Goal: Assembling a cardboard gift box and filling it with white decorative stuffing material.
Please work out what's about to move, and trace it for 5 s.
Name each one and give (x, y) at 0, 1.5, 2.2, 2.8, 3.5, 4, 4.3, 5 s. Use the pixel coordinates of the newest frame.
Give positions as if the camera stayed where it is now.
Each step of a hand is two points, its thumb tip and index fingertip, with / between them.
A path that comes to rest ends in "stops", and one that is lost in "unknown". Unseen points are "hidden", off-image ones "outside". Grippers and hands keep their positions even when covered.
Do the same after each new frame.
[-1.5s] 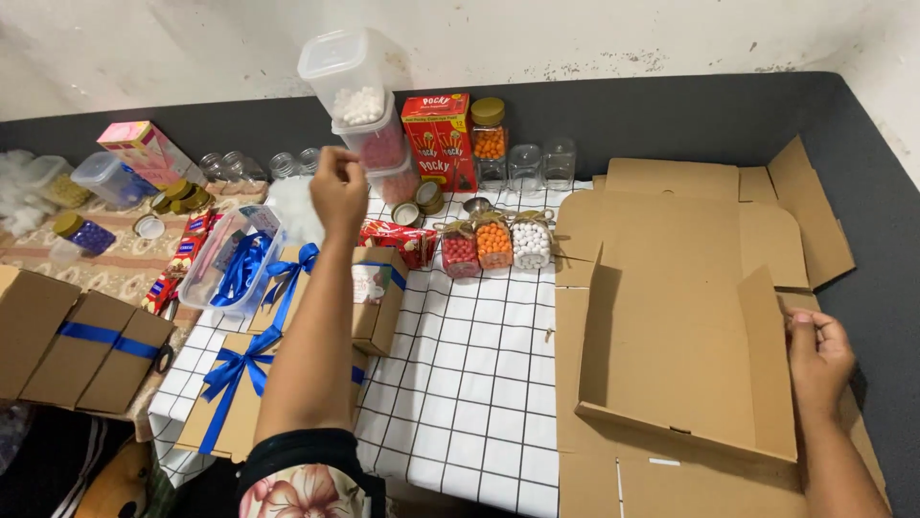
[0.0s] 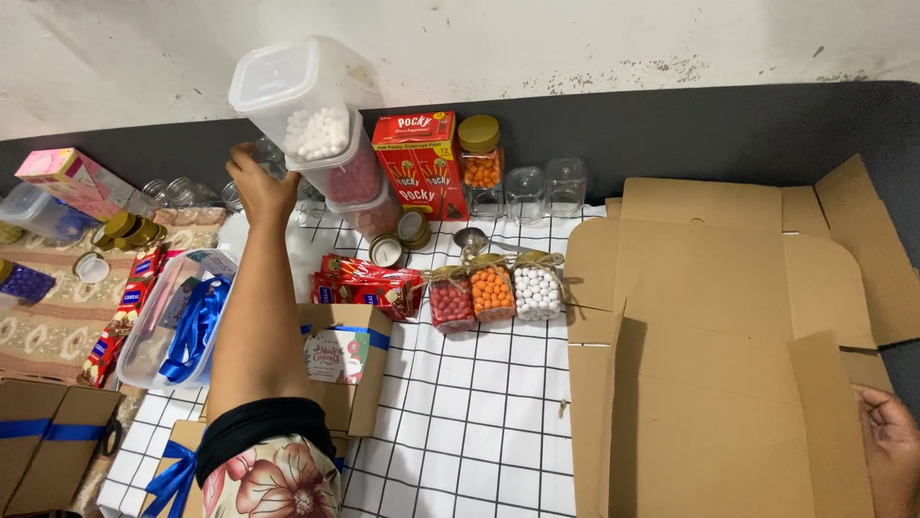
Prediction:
large white stuffing clump: (299, 237) (278, 221) (628, 465) (335, 271) (311, 252) (277, 295) stops
white stuffing tuft: hidden hidden hidden (892, 447) (876, 461) (681, 468) (679, 450) (779, 424)
left hand: (299, 168)/(253, 147) (258, 260)/(261, 219) (610, 421)/(628, 389) (321, 277)/(329, 253) (327, 266)/(300, 221) outside/(697, 373) (663, 453)/(691, 396) (509, 449)/(537, 388)
right hand: (857, 399)/(846, 392) (908, 388)/(895, 383) (684, 468)/(697, 403) (908, 498)/outside (874, 510)/(900, 443) (676, 517)/(699, 410) (678, 491)/(711, 404) (818, 434)/(823, 397)

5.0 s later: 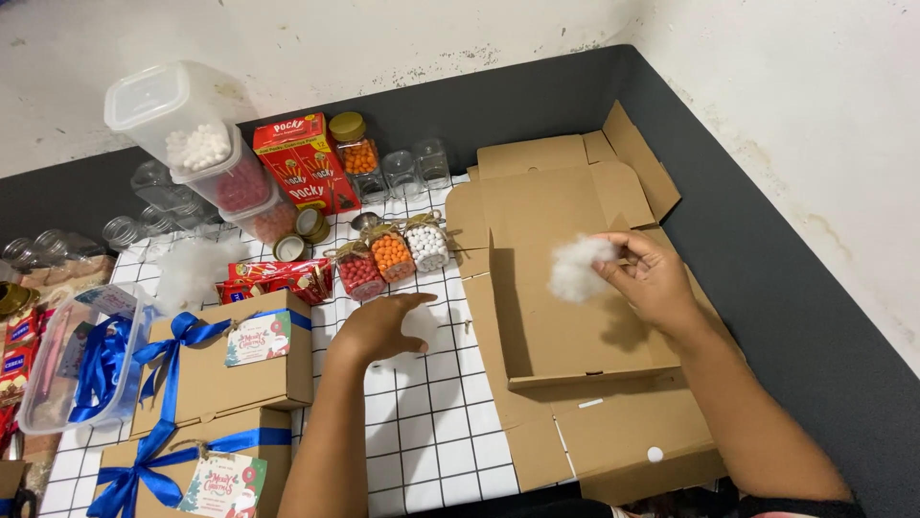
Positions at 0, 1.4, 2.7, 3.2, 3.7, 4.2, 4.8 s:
white stuffing tuft: (581, 269) (530, 306) (579, 280) (567, 289) (552, 298) (542, 293) (546, 287)
white stuffing tuft: (414, 331) (389, 336) stops
left hand: (417, 350)/(429, 302) (535, 315)/(527, 304) (508, 284)/(501, 262) (519, 296)/(516, 293) (527, 311)/(522, 306) (538, 318)/(517, 285) (534, 326)/(519, 268)
right hand: (600, 266)/(598, 242) (543, 299)/(541, 262) (566, 288)/(568, 265) (564, 298)/(564, 271) (551, 304)/(552, 280) (537, 295)/(539, 269) (556, 310)/(557, 262)

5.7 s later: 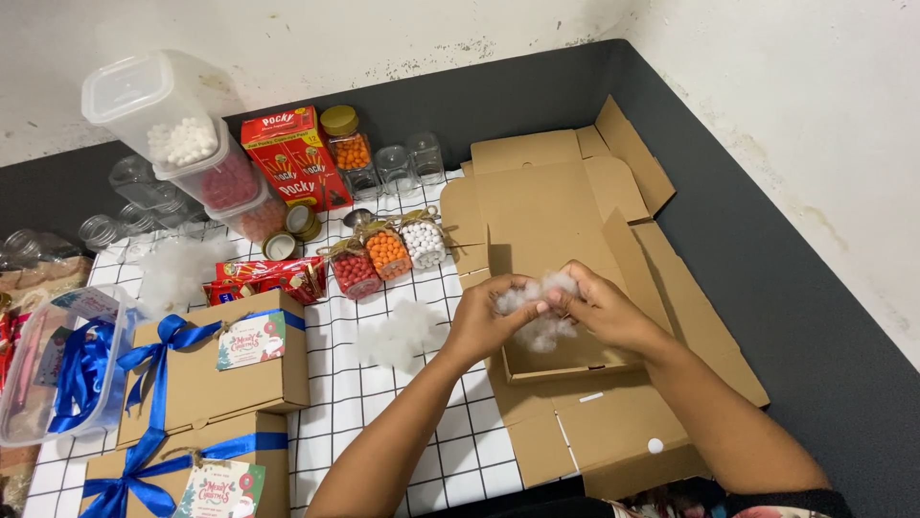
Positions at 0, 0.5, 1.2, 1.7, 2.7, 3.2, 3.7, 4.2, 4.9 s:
white stuffing tuft: (540, 309) (543, 314) (539, 320) (543, 303) (549, 318) (554, 347) stops
white stuffing tuft: hidden hidden hidden hidden (460, 269) (443, 261) (452, 264) (476, 271) (507, 288)
left hand: (543, 310)/(535, 288) (540, 305)/(536, 301) (536, 304)/(531, 299) (532, 306)/(528, 281) (485, 259)/(478, 242) (469, 247)/(463, 231) (481, 255)/(474, 239) (500, 268)/(493, 244) (511, 277)/(510, 269)
right hand: (547, 296)/(551, 297) (547, 305)/(547, 299) (548, 300)/(545, 300) (567, 286)/(563, 262) (557, 313)/(555, 281) (586, 350)/(560, 339) (558, 353)/(533, 342) (556, 326)/(528, 324) (556, 263)/(552, 259)

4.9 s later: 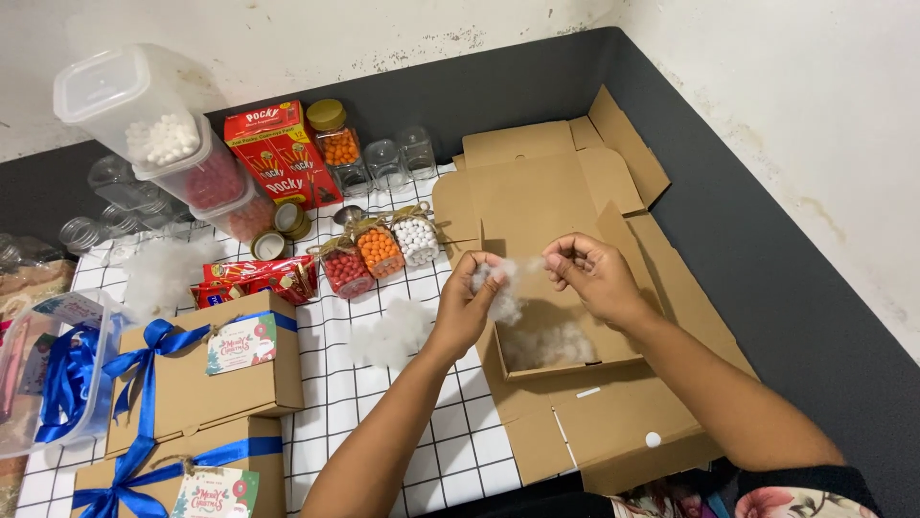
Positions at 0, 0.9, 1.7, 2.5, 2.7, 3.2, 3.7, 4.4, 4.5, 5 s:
white stuffing tuft: (502, 285) (512, 289) (514, 294) (525, 285) (523, 279) (525, 281) (539, 280) (606, 331) (608, 326) (597, 338)
left hand: (505, 273)/(504, 265) (530, 304)/(491, 251) (514, 284)/(504, 272) (511, 276)/(501, 262) (516, 280)/(502, 255) (514, 284)/(495, 262) (531, 293)/(513, 267) (591, 400)/(576, 358) stops
right hand: (550, 259)/(547, 254) (522, 282)/(522, 274) (546, 259)/(543, 262) (523, 302)/(525, 258) (519, 304)/(523, 258) (513, 309)/(520, 251) (550, 289)/(547, 261) (624, 338)/(602, 314) (631, 327)/(597, 297) (616, 356)/(600, 345)

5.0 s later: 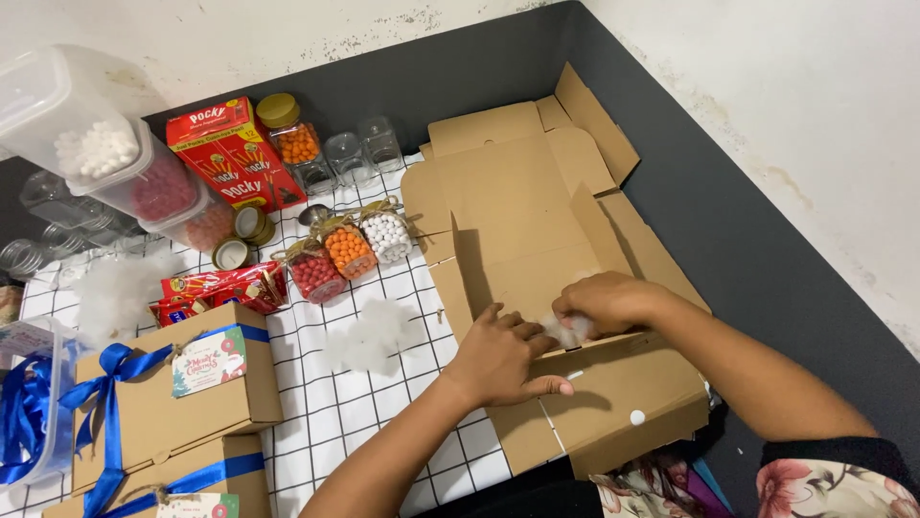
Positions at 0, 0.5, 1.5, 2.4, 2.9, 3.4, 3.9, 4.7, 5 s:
white stuffing tuft: (369, 337) (369, 337) (445, 298) (374, 331) stops
white stuffing tuft: hidden hidden hidden (469, 263) (480, 260) (471, 270) (473, 272) (486, 266) (489, 265)
left hand: (571, 390)/(553, 346) (479, 306)/(473, 276) (466, 333)/(435, 207) (485, 280)/(471, 250) (470, 279)/(467, 264) (494, 280)/(483, 253) (495, 282)/(478, 252) (493, 284)/(482, 261) (482, 279)/(476, 261)
right hand: (596, 337)/(579, 328) (591, 327)/(581, 322) (456, 311)/(452, 273) (496, 274)/(474, 251) (527, 254)/(528, 230) (499, 282)/(499, 235) (494, 274)/(490, 260) (497, 268)/(502, 271) (516, 252)/(517, 255)

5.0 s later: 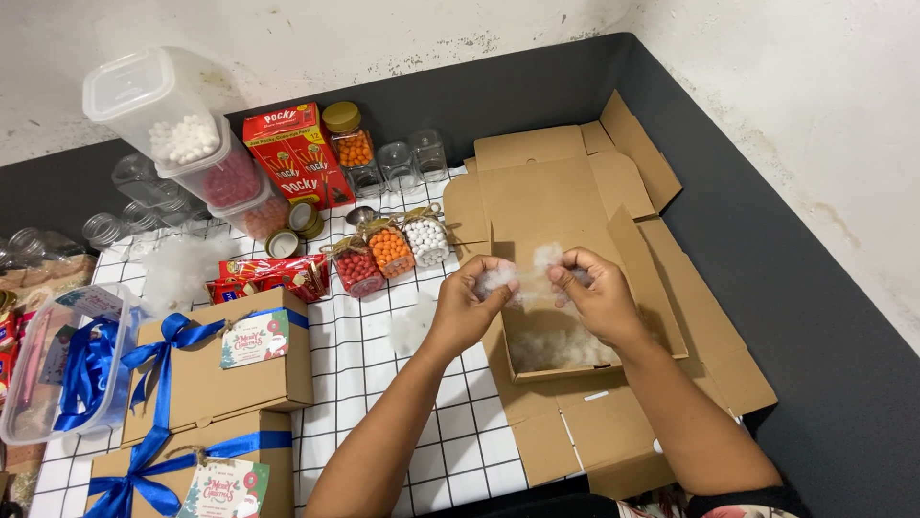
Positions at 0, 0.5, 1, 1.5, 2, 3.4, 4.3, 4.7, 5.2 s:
white stuffing tuft: (525, 278) (526, 291) (529, 268) (527, 285) (522, 291) (532, 274) (542, 316) (531, 309) (518, 301)
left hand: (517, 290)/(513, 272) (524, 289)/(522, 285) (510, 277)/(490, 240) (525, 288)/(511, 264) (532, 295)/(510, 257) (525, 291)/(508, 261) (532, 317)/(536, 302) (526, 338)/(526, 327) (477, 288)/(496, 271)
right hand: (552, 267)/(552, 271) (528, 288)/(533, 288) (558, 266)/(551, 273) (524, 284)/(523, 270) (529, 283)/(531, 267) (549, 275)/(553, 254) (547, 304)/(529, 293) (549, 321)/(539, 310) (529, 334)/(528, 330)

